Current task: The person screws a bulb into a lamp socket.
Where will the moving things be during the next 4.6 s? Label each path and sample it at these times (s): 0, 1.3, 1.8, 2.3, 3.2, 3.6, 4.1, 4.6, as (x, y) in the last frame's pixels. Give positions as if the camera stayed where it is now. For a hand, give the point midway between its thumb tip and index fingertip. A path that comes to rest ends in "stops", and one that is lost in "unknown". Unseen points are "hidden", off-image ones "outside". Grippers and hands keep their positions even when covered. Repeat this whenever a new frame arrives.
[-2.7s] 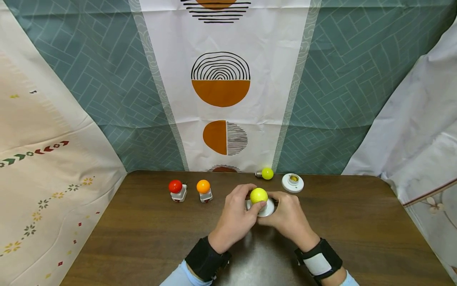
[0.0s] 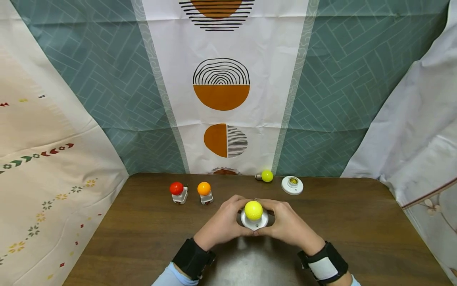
yellow light bulb: (253, 211) (173, 208) (171, 210) stops
round white lamp socket: (254, 220) (179, 215) (177, 218) stops
left hand: (254, 218) (176, 218) (173, 221) (172, 222) (188, 191) (239, 189) (249, 196) unknown
right hand: (249, 219) (267, 207) (267, 207) (269, 205) (277, 192) (280, 190) (290, 188) (290, 189)

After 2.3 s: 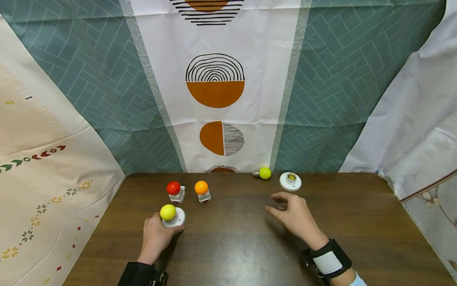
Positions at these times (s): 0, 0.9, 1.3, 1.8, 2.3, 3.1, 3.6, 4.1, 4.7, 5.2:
round white lamp socket: (290, 181) (290, 181) (290, 181) (290, 181) (289, 180) (288, 180) (286, 187) (283, 192) (284, 196) (283, 196)
left hand: (169, 222) (183, 191) (236, 188) (246, 194) unknown
right hand: (267, 203) (274, 189) (277, 188) (288, 185) (288, 186) (288, 186) (286, 189) (284, 194) (284, 198) (283, 198)

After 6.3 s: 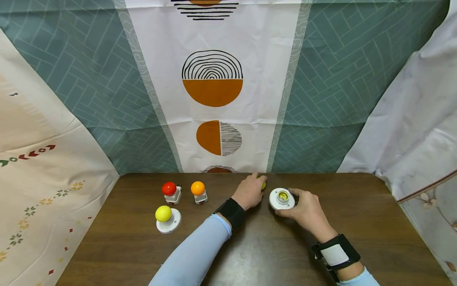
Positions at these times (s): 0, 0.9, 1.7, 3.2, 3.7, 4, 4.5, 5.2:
yellow-green light bulb: (263, 184) (244, 187) (244, 187) (253, 200) stops
round white lamp socket: (281, 199) (269, 203) (258, 207) stops
left hand: (263, 185) (248, 187) (247, 185) (255, 198) stops
right hand: (281, 201) (268, 205) (257, 208) (252, 210) stops

